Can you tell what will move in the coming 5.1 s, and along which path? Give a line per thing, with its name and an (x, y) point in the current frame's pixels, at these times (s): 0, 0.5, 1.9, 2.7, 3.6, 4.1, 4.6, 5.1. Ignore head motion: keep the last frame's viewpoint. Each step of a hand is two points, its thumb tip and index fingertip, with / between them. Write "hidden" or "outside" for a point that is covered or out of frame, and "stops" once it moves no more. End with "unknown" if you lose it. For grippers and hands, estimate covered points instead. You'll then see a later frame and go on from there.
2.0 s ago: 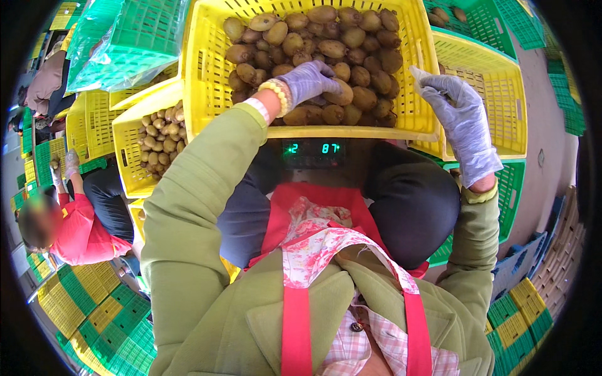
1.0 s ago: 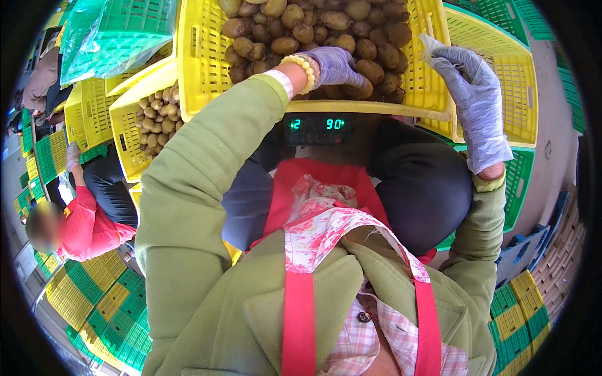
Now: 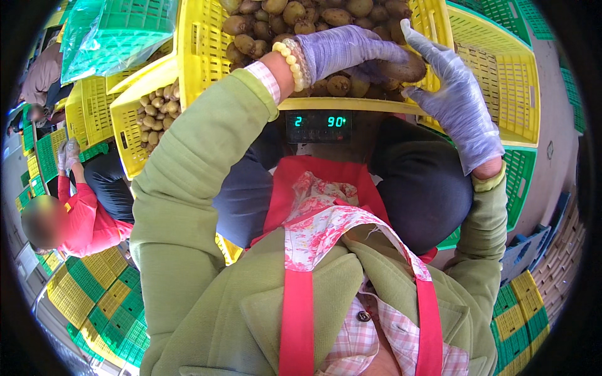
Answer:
brown kiwi fruit: (403, 68) (460, 64) hidden hidden (490, 107) (374, 48) (380, 53) (369, 52)
left hand: (386, 61)/(404, 63) (366, 36)/(375, 36) (274, 28)/(265, 25) (255, 38)/(246, 31) (254, 40)/(246, 34) (260, 38)/(253, 30) stops
right hand: (413, 87)/(410, 31) (446, 78)/(461, 44) (508, 163)/(508, 153) (503, 161)/(503, 150) (478, 116)/(491, 87) (391, 64)/(375, 31) (399, 23)/outside (384, 55)/(357, 29)

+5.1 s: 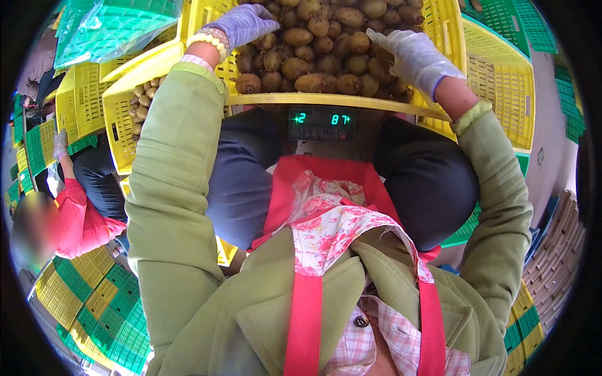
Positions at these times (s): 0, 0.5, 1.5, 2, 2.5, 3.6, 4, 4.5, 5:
brown kiwi fruit: (384, 54) (412, 24) (508, 190) (487, 186) (502, 158) hidden hidden hidden hidden
left hand: (276, 28)/(267, 19) (277, 28)/(268, 18) (262, 34)/(259, 28) (274, 36)/(266, 28) (283, 26)/(281, 22) (164, 173)/(167, 170) (263, 31)/(258, 15) (305, 0)/(287, 6) (336, 57)/(348, 55)
right hand: (397, 58)/(373, 30) (409, 39)/(404, 6) (516, 193)/(512, 183) (489, 193)/(487, 187) (505, 159)/(507, 147) (386, 37)/(369, 9) (428, 13)/outside (441, 20)/(430, 3) (373, 56)/outside

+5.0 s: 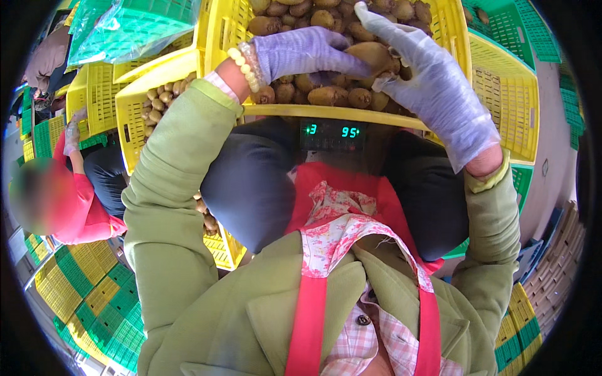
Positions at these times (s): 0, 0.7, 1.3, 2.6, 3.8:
brown kiwi fruit: (371, 58) (502, 123) hidden hidden hidden
brown kiwi fruit: hidden (309, 81) (321, 97) (412, 102) (367, 79)
left hand: (348, 73)/(359, 71) (316, 74)/(313, 64) (338, 99)/(327, 87) (402, 85)/(409, 82) (373, 54)/(387, 43)
right hand: (383, 74)/(369, 12) (495, 129)/(502, 114) (489, 189)/(495, 181) (414, 119)/(410, 58) (413, 77)/(408, 20)

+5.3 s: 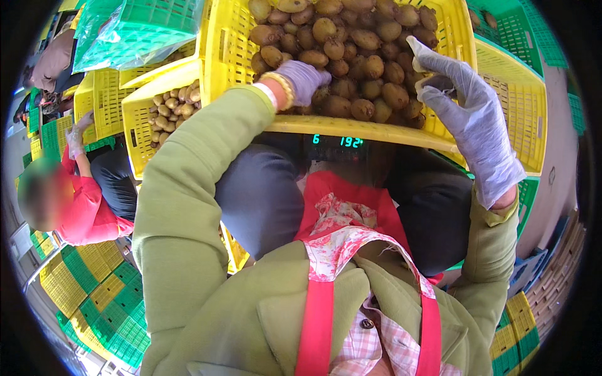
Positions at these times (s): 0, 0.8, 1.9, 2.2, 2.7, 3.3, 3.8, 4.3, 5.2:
brown kiwi fruit: (319, 95) (242, 78) (176, 151) (181, 143) (310, 88) (338, 85) (340, 79) (342, 84) (485, 72)
left hand: (310, 99)/(323, 81) (243, 91)/(249, 58) (159, 151)/(179, 135) (164, 140)/(184, 125) (317, 100)/(314, 80) (332, 78)/(333, 70) (331, 73)/(333, 54) (331, 75)/(340, 61) (395, 31)/(400, 31)
right hand: (425, 94)/(422, 60) (418, 94)/(417, 64) (419, 98)/(416, 70) (417, 100)/(413, 72) (415, 101)/(409, 69) (419, 98)/(415, 66) (423, 97)/(419, 66) (423, 96)/(418, 67) (472, 76)/(481, 44)

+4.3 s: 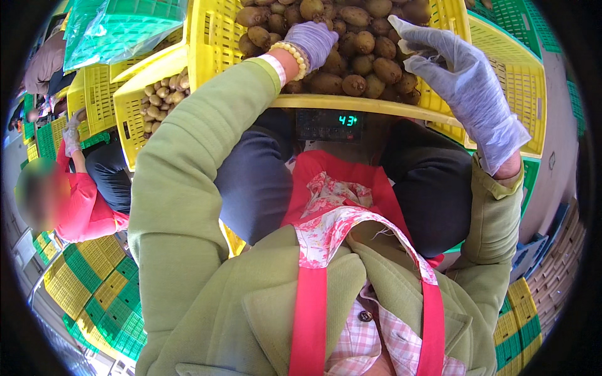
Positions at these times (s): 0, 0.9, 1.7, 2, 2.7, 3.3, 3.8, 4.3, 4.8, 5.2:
brown kiwi fruit: (331, 61) (474, 38) (474, 92) (474, 91) hidden hidden (475, 93) stops
brown kiwi fruit: hidden hidden hidden hidden (390, 28) (435, 50) (500, 92) (491, 101) (487, 104) (490, 113)
left hand: (320, 53)/(329, 39) outside/(386, 1) (310, 8)/(295, 1) (325, 10)/(296, 1) (374, 18)/(386, 18) (400, 40)/(404, 36) (344, 20)/(349, 18) (338, 28)/(338, 28) (330, 35)/(329, 33) (326, 36)/(325, 34)
right hand: (413, 64)/(406, 35) (465, 44)/(473, 13) (474, 90)/(475, 87) (477, 93)/(478, 89) (433, 72)/(442, 8) (428, 72)/(433, 15) (495, 90)/(501, 80) (488, 97)/(491, 89) (486, 98)/(487, 92) (491, 103)/(488, 102)

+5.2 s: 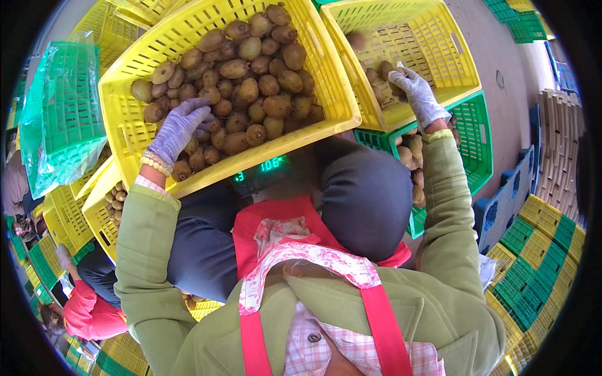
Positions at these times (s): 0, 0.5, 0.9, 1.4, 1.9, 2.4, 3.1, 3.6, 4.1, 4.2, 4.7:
brown kiwi fruit: (398, 84) (453, 125) hidden hidden hidden hidden hidden hidden hidden hidden hidden
brown kiwi fruit: hidden hidden hidden (238, 96) (279, 131) (240, 125) (154, 272) hidden hidden hidden hidden
brown kiwi fruit: (156, 111) (156, 111) (156, 111) (156, 111) (156, 111) (156, 111) (156, 111) (156, 111) (156, 111) (159, 108) (157, 99)
left hand: (208, 108)/(211, 104) (216, 110)/(210, 99) (256, 94)/(249, 77) (217, 90)/(232, 84) (262, 123)/(279, 104) (218, 131)/(237, 91) (143, 263)/(150, 259) (175, 275)/(176, 274) (153, 145)/(148, 126) (155, 130)/(153, 110) (157, 105)/(155, 94)
right hand: (393, 74)/(391, 74) (449, 130)/(454, 117) (447, 142)/(451, 126) (389, 100)/(386, 79) (285, 145)/(248, 102) (280, 137)/(243, 92) (303, 116)/(282, 89) (297, 127)/(272, 97) (293, 129)/(266, 96) (294, 129)/(266, 96) (295, 124)/(270, 94)

